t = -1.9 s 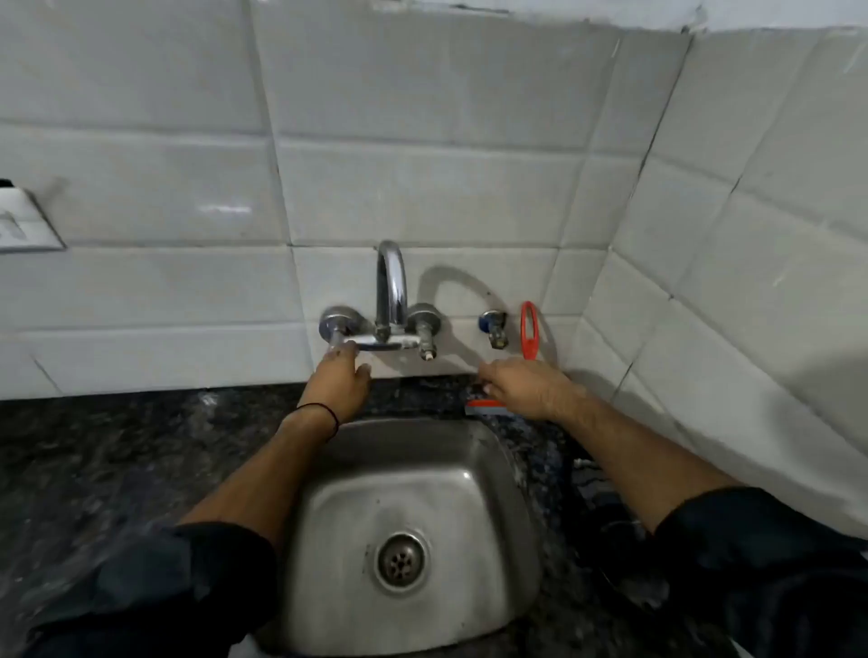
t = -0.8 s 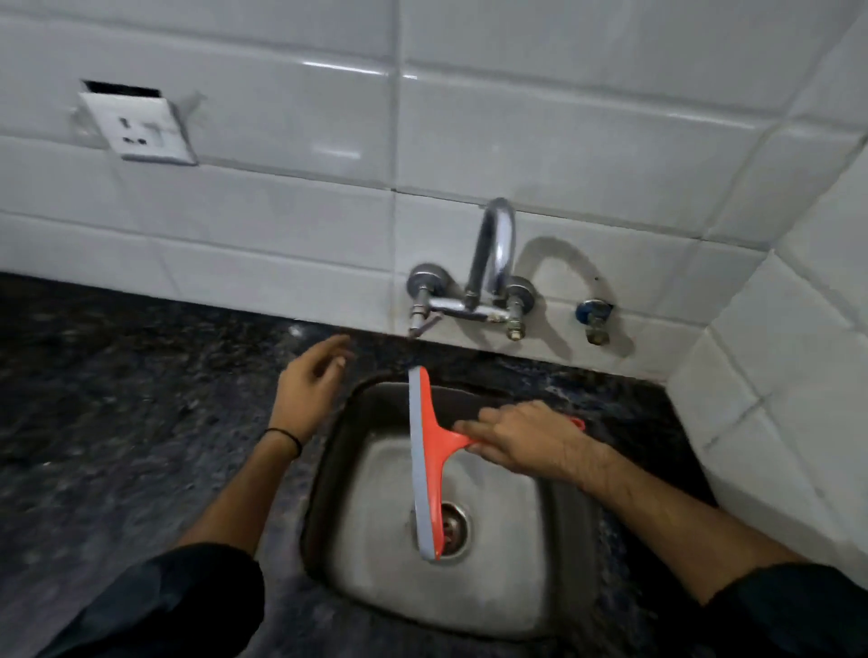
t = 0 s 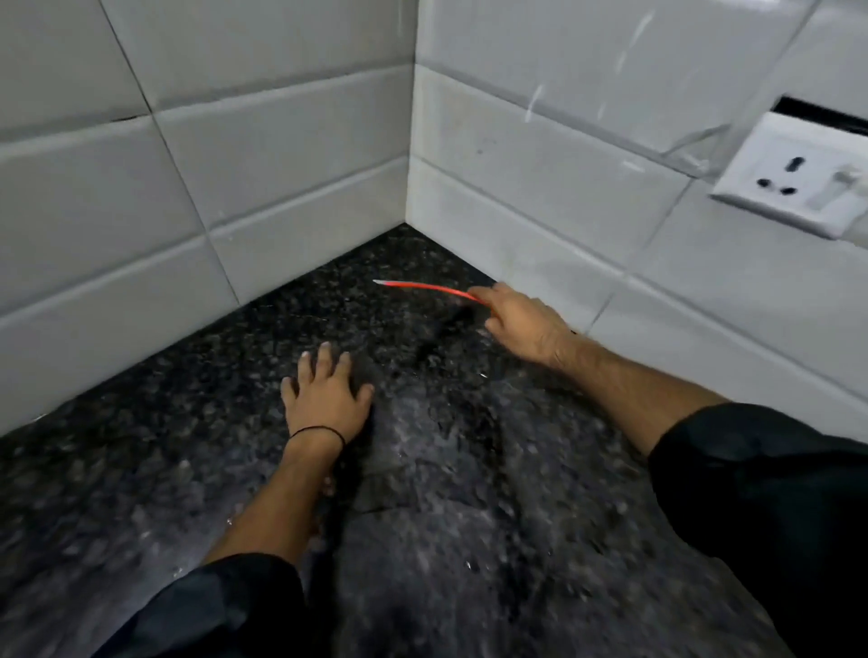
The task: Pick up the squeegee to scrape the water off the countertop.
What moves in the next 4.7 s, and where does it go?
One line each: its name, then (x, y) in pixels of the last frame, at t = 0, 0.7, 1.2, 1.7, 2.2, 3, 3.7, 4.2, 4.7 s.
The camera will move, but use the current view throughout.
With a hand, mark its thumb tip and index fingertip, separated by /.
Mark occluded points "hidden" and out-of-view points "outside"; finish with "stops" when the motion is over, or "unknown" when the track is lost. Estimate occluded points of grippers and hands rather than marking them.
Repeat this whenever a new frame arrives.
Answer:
red squeegee: (454, 293) (381, 257) (567, 377) (410, 292) (289, 285) (533, 437) outside (351, 535) (518, 461)
left hand: (371, 381)/(346, 353) (377, 373)/(343, 328) (377, 377)/(345, 341) (300, 412)/(251, 379) (300, 410)/(252, 373) (284, 491)/(263, 455) outside outside (377, 539)/(329, 490)
right hand: (491, 324)/(471, 292) (413, 262)/(387, 254) (602, 391)/(577, 375) (441, 325)/(418, 307) (317, 292)/(303, 286) (577, 444)/(540, 430) (77, 522)/(17, 539) (387, 519)/(391, 493) (592, 461)/(547, 437)

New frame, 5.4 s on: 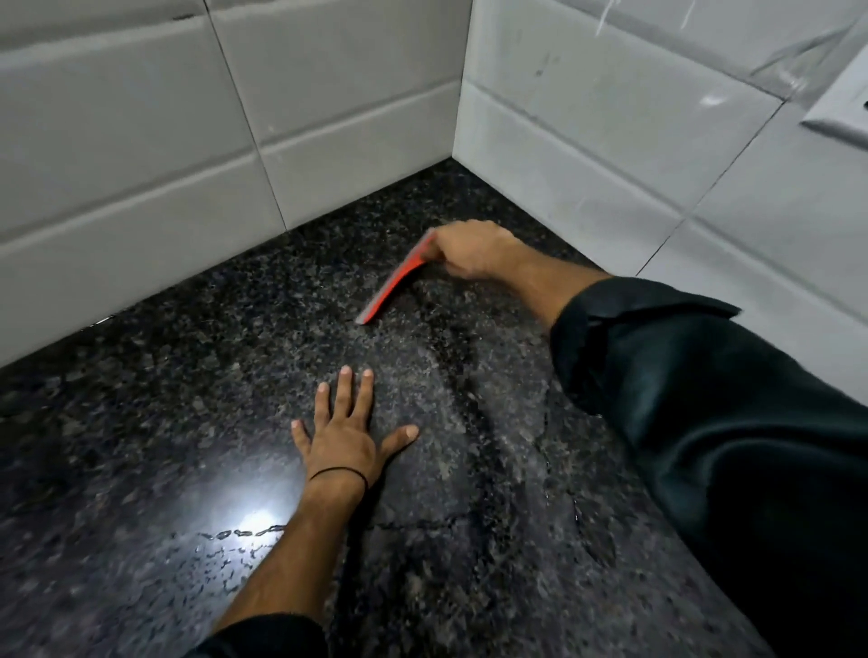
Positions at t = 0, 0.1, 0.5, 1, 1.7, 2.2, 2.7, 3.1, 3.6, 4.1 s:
red squeegee: (406, 269) (458, 291) (700, 420) (760, 415) (659, 366) outside (635, 463) (470, 439) (845, 650) outside
left hand: (417, 424)/(366, 366) (419, 425)/(367, 368) (494, 409)/(455, 364) (561, 431)/(527, 376) (560, 428)/(528, 373) (567, 461)/(533, 403) (481, 582)/(422, 509) (473, 602)/(384, 524) (587, 618)/(549, 534) (605, 644)/(578, 572)
right hand: (447, 263)/(436, 252) (507, 290)/(495, 276) (763, 452)/(711, 416) (856, 450)/(800, 415) (735, 410)/(678, 369) outside (714, 499)/(638, 452) (528, 425)/(498, 421) outside outside

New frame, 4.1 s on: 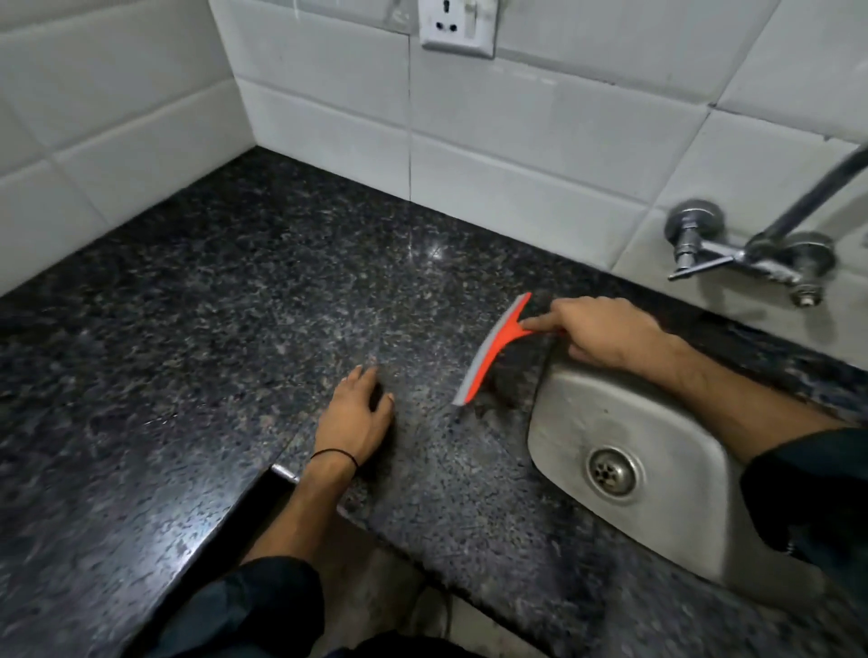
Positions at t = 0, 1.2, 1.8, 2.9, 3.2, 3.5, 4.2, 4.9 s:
red squeegee: (505, 335) (113, 458) (473, 390) (547, 302) (478, 261) (527, 278) (618, 376) (386, 460)
left hand: (391, 392)/(375, 366) (33, 569)/(17, 551) (379, 421)/(364, 386) (468, 375)/(451, 337) (475, 380)/(449, 337) (474, 380)/(451, 335) (452, 371)/(442, 342) (323, 446)/(314, 404)
right hand: (569, 341)/(515, 322) (142, 414)/(129, 429) (525, 376)/(477, 380) (607, 304)/(558, 290) (533, 262)/(489, 253) (578, 290)/(538, 274) (662, 416)/(631, 370) (404, 450)/(411, 439)

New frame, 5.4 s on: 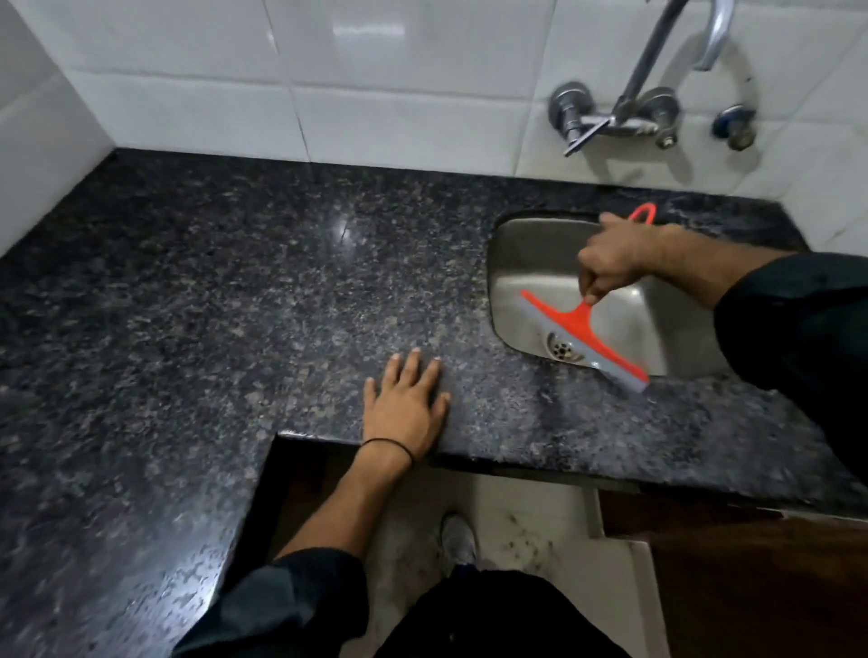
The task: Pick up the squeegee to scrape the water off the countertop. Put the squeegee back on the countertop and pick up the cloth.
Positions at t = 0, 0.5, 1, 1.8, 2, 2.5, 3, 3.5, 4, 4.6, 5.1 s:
red squeegee: (580, 323) (629, 289) (636, 295) (710, 220) (746, 203) (736, 206) (750, 197) (751, 196) (751, 196) (751, 196) hidden
dark checkered cloth: (834, 315) (834, 315) (834, 315) (834, 315) (834, 315) (834, 315) (834, 315) (843, 307) (847, 312) (524, 217) (206, 153)
left hand: (445, 390)/(436, 355) (462, 385)/(457, 363) (499, 348)/(502, 335) (656, 208)/(653, 193) (695, 175)/(701, 150) (676, 163)/(684, 115) (691, 161)/(690, 110) (774, 319)/(757, 288) (756, 298)/(748, 277) (449, 243)/(458, 249) (141, 234)/(152, 238)
right hand: (591, 305)/(594, 295) (651, 271)/(673, 258) (655, 312)/(637, 303) (748, 182)/(744, 198) (791, 152)/(774, 172) (781, 160)/(756, 174) (835, 182)/(830, 185) (801, 325)/(800, 302) (836, 295)/(831, 271) (521, 222)/(504, 201) (213, 152)/(200, 140)

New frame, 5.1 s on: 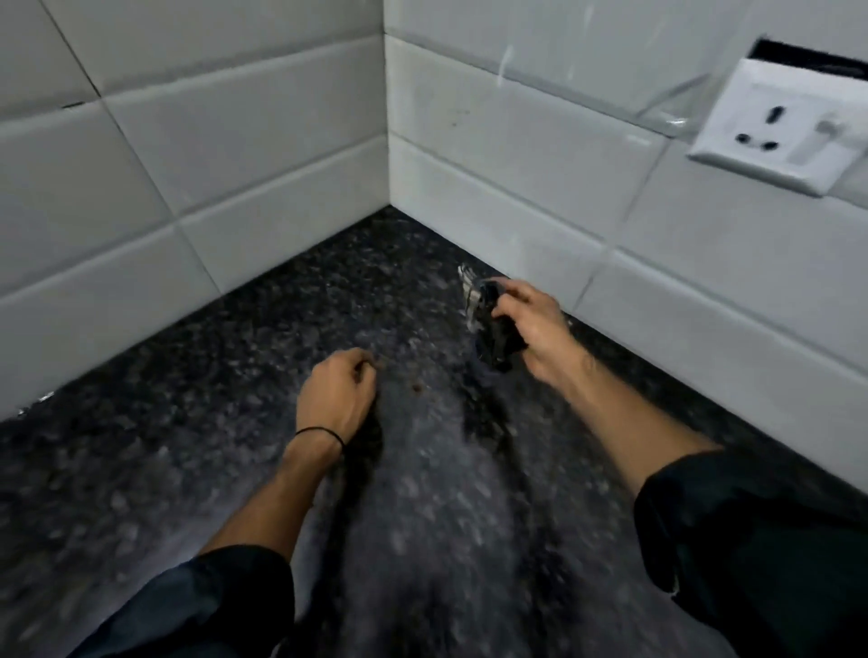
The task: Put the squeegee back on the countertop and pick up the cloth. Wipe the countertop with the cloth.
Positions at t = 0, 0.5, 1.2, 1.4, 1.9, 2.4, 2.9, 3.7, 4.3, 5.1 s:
dark checkered cloth: (488, 320) (401, 258) (355, 244) (367, 229) (338, 259) (300, 279) (147, 359) (57, 424) (127, 552) (289, 387)
left hand: (366, 363)/(374, 365) (300, 301)/(286, 281) (281, 299)/(266, 276) (282, 300)/(266, 276) (274, 305)/(264, 280) (332, 277)/(315, 264) (174, 365)/(157, 337) (124, 410)/(93, 381) (205, 544)/(176, 485) (347, 398)/(326, 357)
right hand: (493, 311)/(485, 287) (381, 257)/(396, 243) (361, 261)/(348, 246) (350, 242)/(352, 225) (322, 275)/(324, 255) (377, 301)/(382, 282) (361, 305)/(368, 285) (266, 377)/(270, 346) (223, 436)/(218, 403) (470, 362)/(480, 335)

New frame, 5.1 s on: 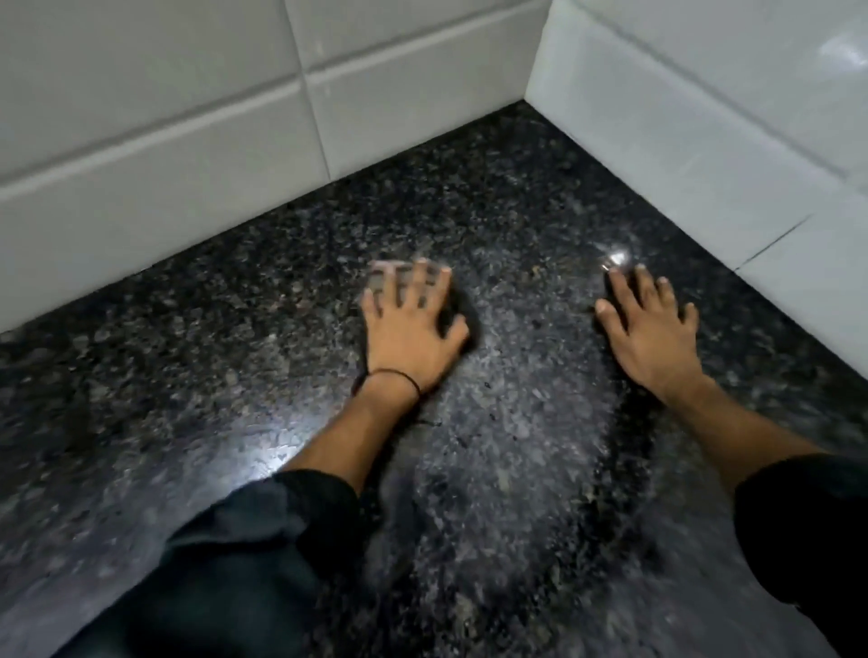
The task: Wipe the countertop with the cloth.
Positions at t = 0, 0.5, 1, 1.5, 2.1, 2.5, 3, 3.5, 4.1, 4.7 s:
dark checkered cloth: (410, 296) (562, 270) (638, 224) (564, 252) (458, 364) (270, 410) (379, 549) (605, 573) (667, 459) (732, 352)
left hand: (462, 318)/(443, 269) (598, 305)/(601, 258) (661, 260)/(670, 220) (599, 280)/(593, 236) (497, 401)/(482, 340) (318, 423)/(288, 373) (429, 572)/(398, 494) (651, 597)/(627, 520) (507, 464)/(493, 418) (550, 390)/(545, 342)
right hand: (604, 304)/(617, 274) (676, 310)/(686, 277) (715, 313)/(740, 293) (713, 317)/(733, 295) (573, 440)/(586, 393) (564, 468)/(571, 417) (608, 588)/(611, 524) (708, 602)/(711, 547) (662, 447)/(658, 396) (702, 352)/(701, 312)

